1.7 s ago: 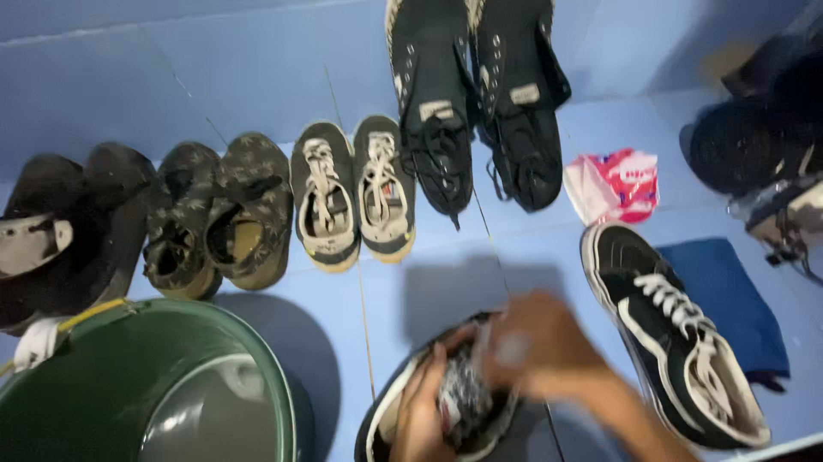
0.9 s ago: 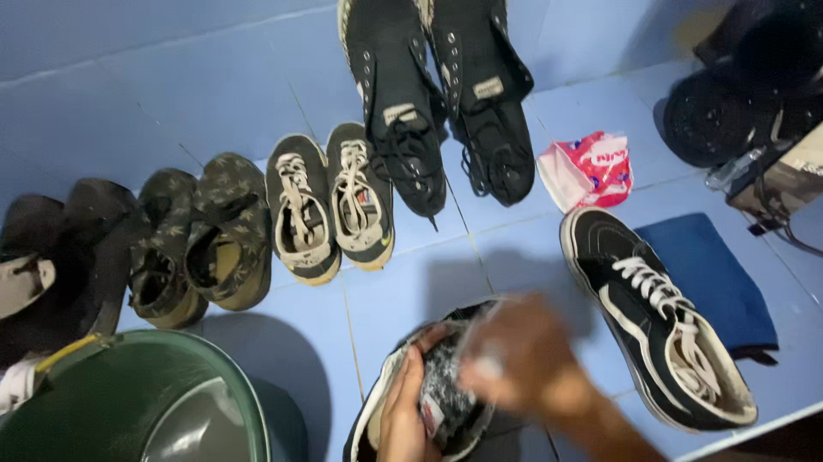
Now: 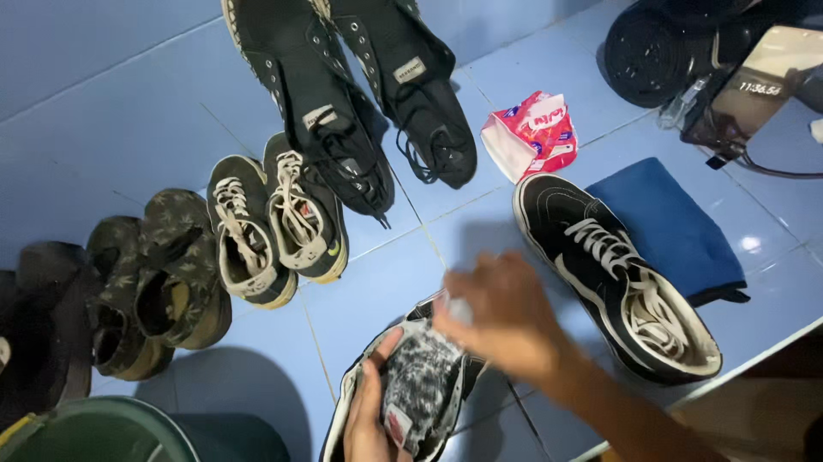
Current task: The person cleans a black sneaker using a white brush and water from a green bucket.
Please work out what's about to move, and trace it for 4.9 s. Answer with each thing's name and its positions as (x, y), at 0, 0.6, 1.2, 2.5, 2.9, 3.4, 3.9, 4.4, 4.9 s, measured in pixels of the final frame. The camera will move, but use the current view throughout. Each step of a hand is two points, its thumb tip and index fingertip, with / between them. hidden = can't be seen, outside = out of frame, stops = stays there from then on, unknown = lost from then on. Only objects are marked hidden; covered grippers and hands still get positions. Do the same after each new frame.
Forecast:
black sneaker with white trim and no laces: (409, 385) (403, 386) (403, 393) (403, 405) (405, 378) (400, 392) (403, 406) (401, 409) (393, 399)
white scrub brush: (453, 309) (432, 349) (425, 319) (435, 339) (424, 435) (437, 390) (419, 334) (422, 340) (427, 394)
left hand: (363, 360)/(400, 336) (368, 364)/(400, 339) (380, 369)/(397, 368) (394, 405)/(392, 365) (391, 393)/(399, 365) (392, 401)/(397, 367) (375, 374)/(396, 346) (344, 371)/(391, 348) (346, 374)/(393, 344)
right hand: (438, 305)/(453, 298) (414, 373)/(429, 356) (393, 343)/(416, 338) (421, 354)/(439, 348) (409, 454)/(420, 440) (423, 409)/(441, 402) (405, 330)/(431, 342) (418, 346)/(425, 356) (409, 426)/(431, 401)

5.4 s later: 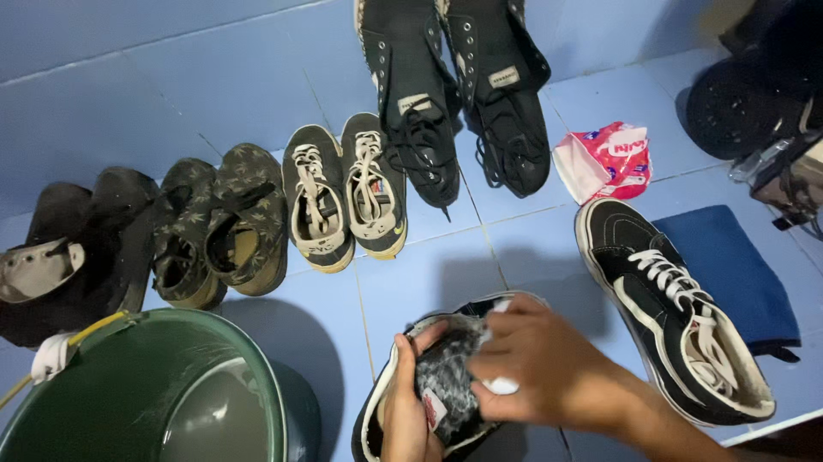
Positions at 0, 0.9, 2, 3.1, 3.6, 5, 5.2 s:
white scrub brush: (499, 359) (516, 352) (491, 394) (513, 393) (542, 327) (510, 389) (518, 419)
left hand: (397, 341)/(447, 328) (395, 341)/(455, 326) (485, 383)/(469, 361) (479, 425)/(467, 324) (485, 385)/(470, 329) (479, 410)/(489, 409) (483, 405)/(489, 387)
right hand: (472, 386)/(499, 387) (501, 352)/(525, 358) (477, 451)/(490, 414) (503, 458)/(502, 425) (521, 377)/(530, 327) (530, 423)/(515, 408) (522, 460)/(502, 434)

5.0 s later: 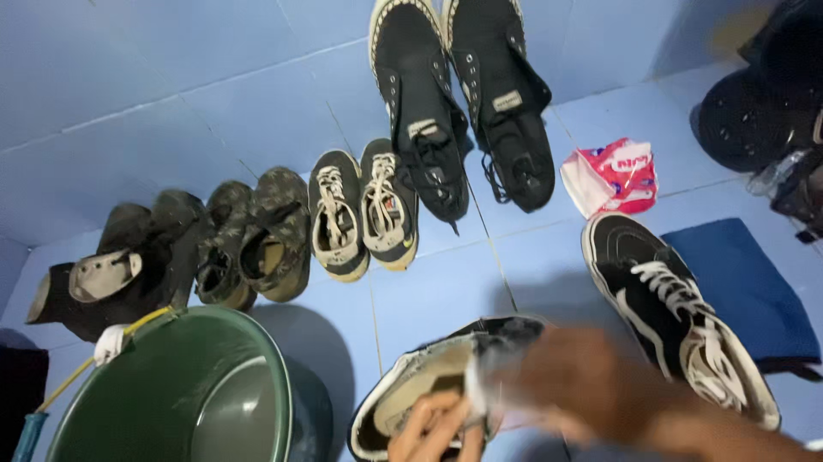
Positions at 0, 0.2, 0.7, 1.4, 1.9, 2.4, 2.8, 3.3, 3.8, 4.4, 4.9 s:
white scrub brush: (495, 385) (503, 415) (509, 367) (504, 418) (505, 391) (503, 419) (503, 396) (464, 418) (471, 366) (535, 311) (458, 392)
left hand: (471, 408)/(479, 406) (474, 402)/(478, 384) (480, 399)/(474, 374) (469, 409)/(479, 371) (471, 411)/(474, 365) (467, 416)/(468, 365) (468, 412)/(455, 385) (458, 438)/(452, 401) (460, 416)/(460, 389) (456, 415)/(444, 378) (459, 424)/(448, 413)
right hand: (514, 419)/(497, 402) (506, 453)/(487, 427) (499, 400)/(492, 362) (500, 452)/(484, 421) (495, 420)/(490, 386) outside/(479, 417) (500, 422)/(497, 378) (464, 447)/(457, 414) (464, 388)/(459, 355) (569, 272)/(539, 263) (449, 419)/(450, 364)

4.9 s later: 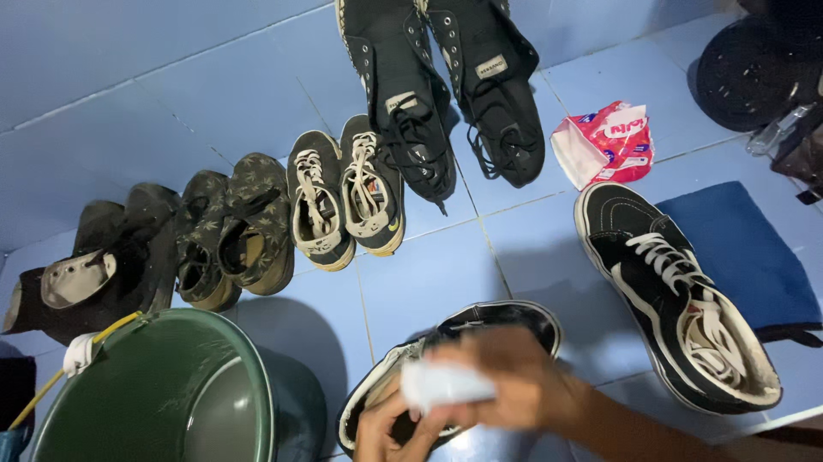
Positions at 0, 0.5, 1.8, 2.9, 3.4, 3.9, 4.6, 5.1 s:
black sneaker with white trim and no laces: (447, 372) (450, 370) (442, 373) (438, 391) (448, 378) (455, 377) (449, 387) (445, 385)
white scrub brush: (445, 385) (450, 350) (453, 371) (493, 308) (547, 339) (595, 373) (541, 324) (492, 336)
left hand: (450, 413)/(440, 401) (442, 417)/(431, 386) (441, 407)/(435, 417) (441, 415)/(423, 375) (429, 388)/(430, 351) (465, 358)/(448, 362) (421, 380)/(409, 360) (429, 421)/(410, 360)
right hand: (437, 414)/(436, 355) (445, 404)/(450, 380) (433, 397)/(434, 367) (469, 331)/(480, 305) (554, 350)/(562, 323) (606, 349)/(576, 345) (548, 341)/(560, 343) (470, 352)/(490, 365)

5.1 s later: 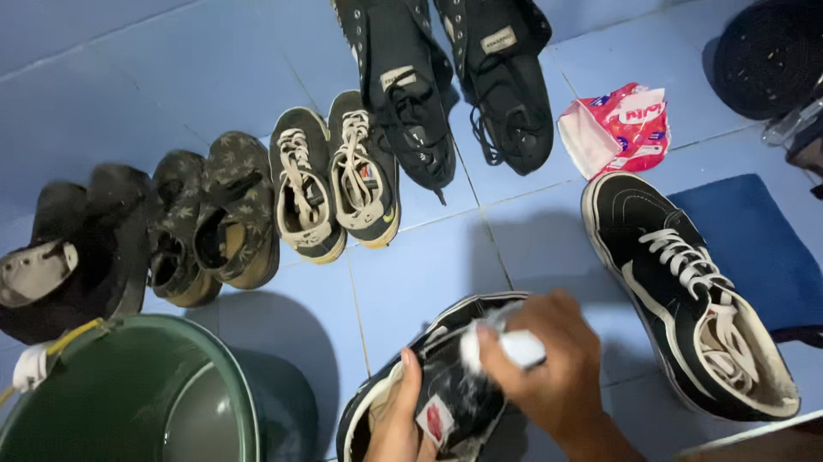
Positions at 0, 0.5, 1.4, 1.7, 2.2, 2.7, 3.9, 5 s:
black sneaker with white trim and no laces: (444, 388) (437, 389) (441, 369) (440, 366) (442, 363) (439, 367) (435, 376) (434, 374)
white scrub brush: (502, 346) (500, 337) (518, 346) (527, 333) (512, 338) (503, 352) (513, 290) (493, 352)
left hand: (427, 425)/(407, 361) (423, 387)/(417, 365) (393, 322)/(448, 317) (392, 323)/(449, 310) (395, 326)/(459, 317) (393, 326)/(446, 305) (391, 329)/(444, 310) (384, 328)/(434, 310)
right hand: (478, 365)/(499, 378) (468, 337)/(496, 356) (482, 364)/(507, 358) (489, 370)/(509, 359) (475, 359)/(510, 372) (475, 344)/(504, 361) (479, 317)/(491, 312) (462, 360)/(496, 358)

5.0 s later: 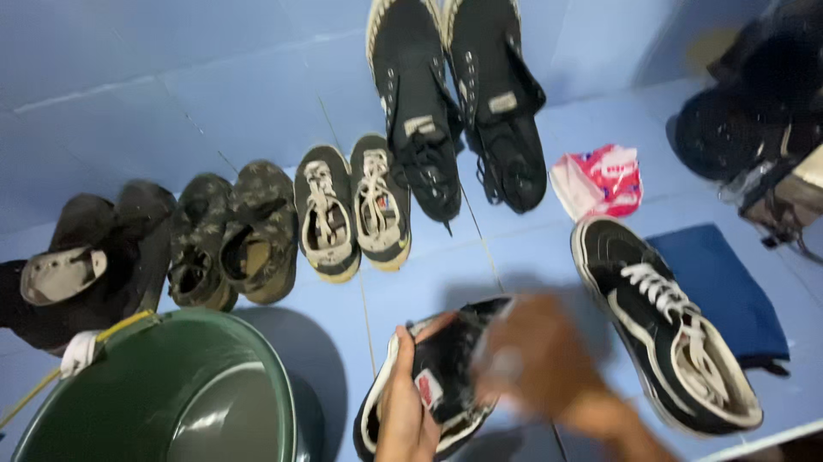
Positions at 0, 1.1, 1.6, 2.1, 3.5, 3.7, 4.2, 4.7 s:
white scrub brush: (499, 357) (459, 344) (504, 341) (518, 306) (497, 361) (486, 374) (504, 334) (476, 361)
left hand: (401, 333)/(444, 322) (404, 335)/(440, 320) (402, 332)/(443, 306) (397, 323)/(443, 302) (395, 329)/(439, 303) (395, 331)/(437, 305) (394, 325)/(442, 304) (407, 332)/(442, 309)
right hand: (471, 364)/(502, 361) (443, 330)/(468, 340) (483, 330)/(511, 339) (492, 323)/(511, 326) (474, 354)/(495, 356) (484, 353)/(504, 357) (478, 349)/(502, 349) (458, 383)/(488, 383)

